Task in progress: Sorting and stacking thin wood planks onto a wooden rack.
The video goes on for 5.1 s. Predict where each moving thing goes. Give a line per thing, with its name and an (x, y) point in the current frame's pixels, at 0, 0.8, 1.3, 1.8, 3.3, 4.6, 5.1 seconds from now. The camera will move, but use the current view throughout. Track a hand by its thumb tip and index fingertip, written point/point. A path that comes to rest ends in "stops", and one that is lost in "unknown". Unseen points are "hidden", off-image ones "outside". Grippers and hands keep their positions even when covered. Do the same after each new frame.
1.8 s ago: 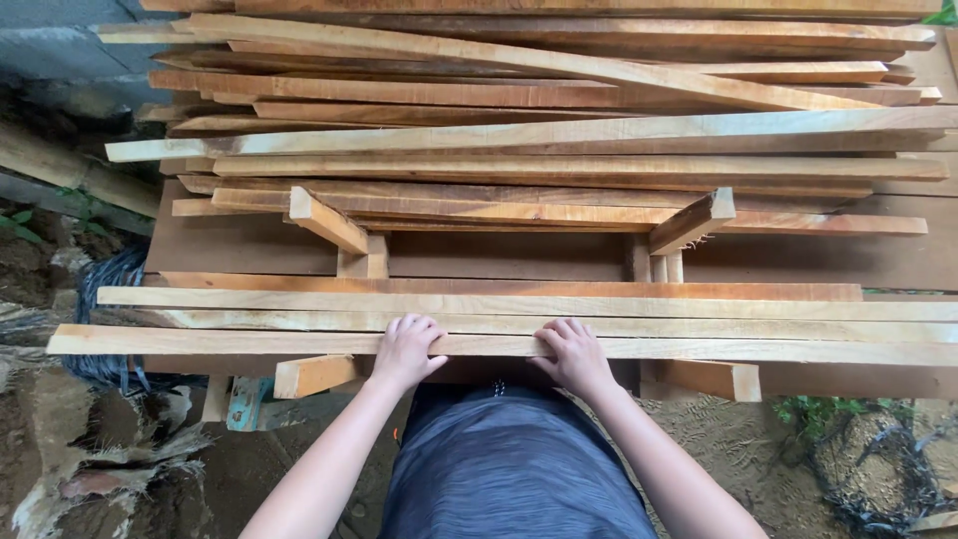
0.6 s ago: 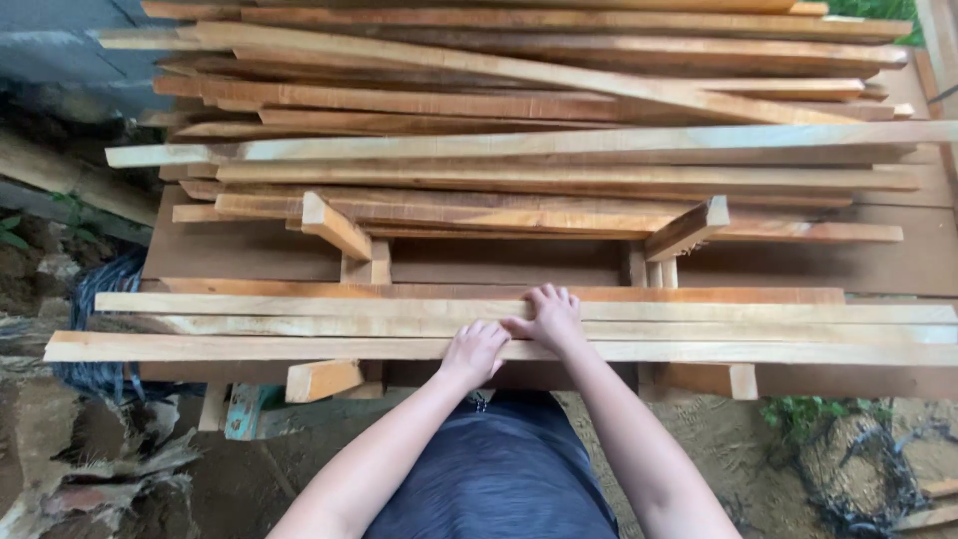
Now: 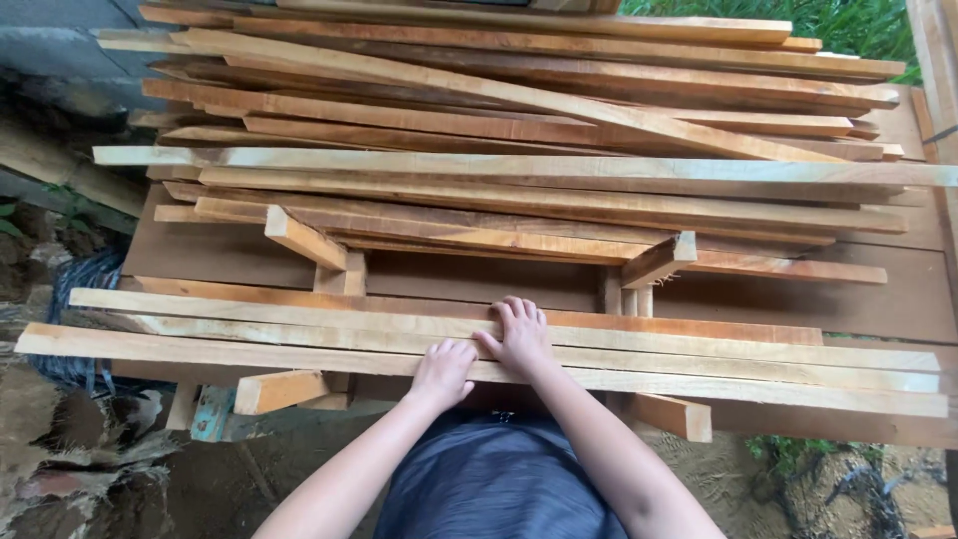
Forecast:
long pale wood plank with a dark knot: (531, 165) (531, 165) (531, 165) (511, 164) (483, 312) (493, 327) (488, 325)
left hand: (468, 383)/(470, 360) (476, 390)/(480, 357) (481, 336)/(468, 336) (435, 195)/(433, 161) (415, 323)/(417, 300) (444, 352)/(437, 323) (443, 355)/(436, 325)
right hand: (477, 336)/(492, 309) (478, 313)/(508, 311) (488, 322)/(508, 327) (539, 200)/(549, 159) (529, 334)/(529, 307) (525, 351)/(536, 325) (512, 339)/(521, 323)

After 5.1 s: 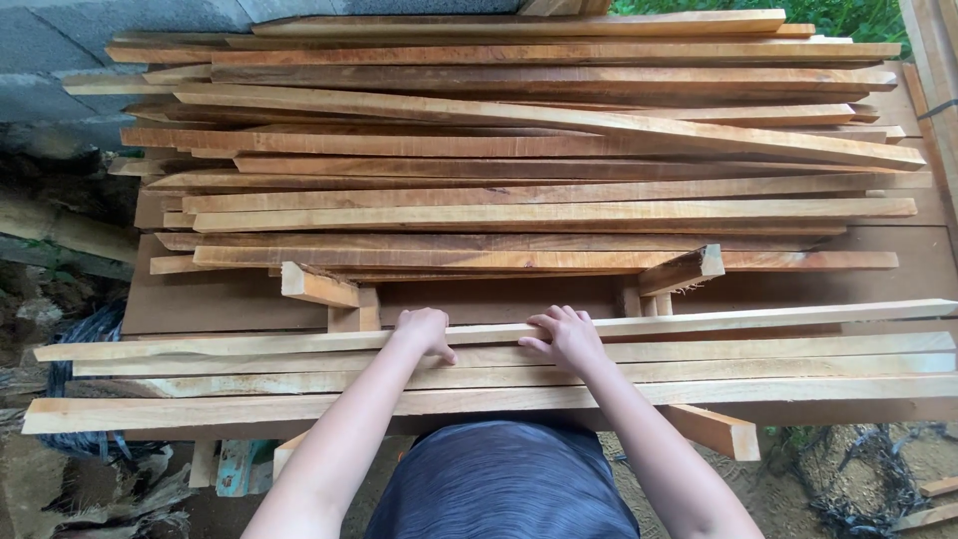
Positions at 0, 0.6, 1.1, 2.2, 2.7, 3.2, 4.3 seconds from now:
long pale wood plank with a dark knot: (501, 332) (497, 323) (499, 317) (501, 332) (493, 372) stops
left hand: (456, 365)/(445, 335) (456, 361)/(443, 326) (454, 359)/(444, 310) (449, 351)/(443, 330) (454, 392)/(443, 363) (463, 399)/(450, 361) (465, 394)/(451, 360)
right hand: (526, 343)/(532, 324) (523, 339)/(530, 313) (524, 332)/(527, 305) (535, 345)/(541, 320) (529, 375)/(534, 359) (522, 380)/(530, 357) (513, 383)/(535, 358)

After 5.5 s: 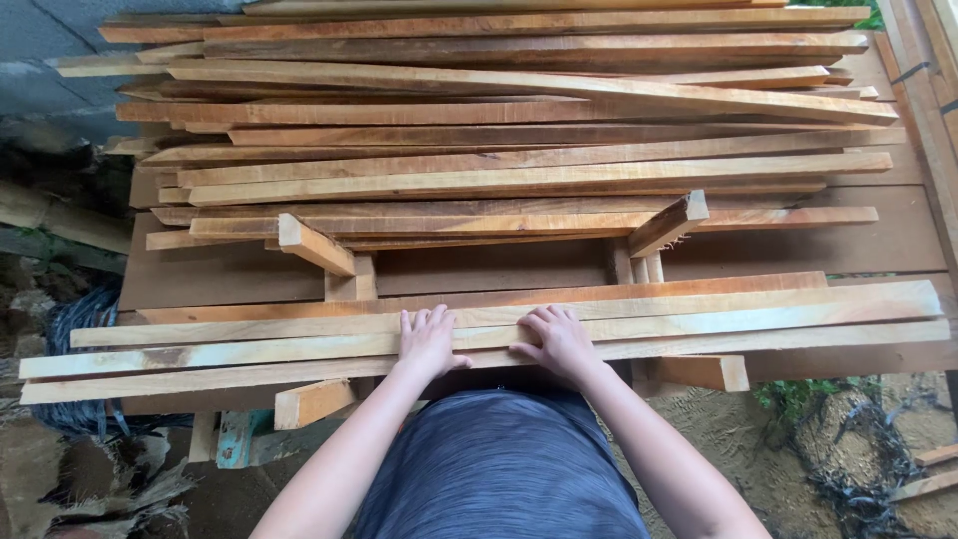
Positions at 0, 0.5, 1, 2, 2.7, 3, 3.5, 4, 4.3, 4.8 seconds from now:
left hand: (467, 363)/(451, 318) (465, 363)/(451, 317) (467, 364)/(451, 315) (465, 364)/(451, 315) (468, 367)/(450, 311) (470, 368)/(454, 311) (468, 370)/(451, 316) (469, 367)/(452, 312) (490, 378)/(492, 327) (489, 376)/(490, 328)
right hand: (514, 349)/(520, 325) (512, 349)/(519, 324) (513, 349)/(518, 324) (487, 310)/(502, 288) (517, 350)/(530, 330) (520, 358)/(536, 335) (508, 354)/(516, 329) (503, 339)/(514, 331) (504, 324)/(510, 315) (496, 310)/(508, 287)

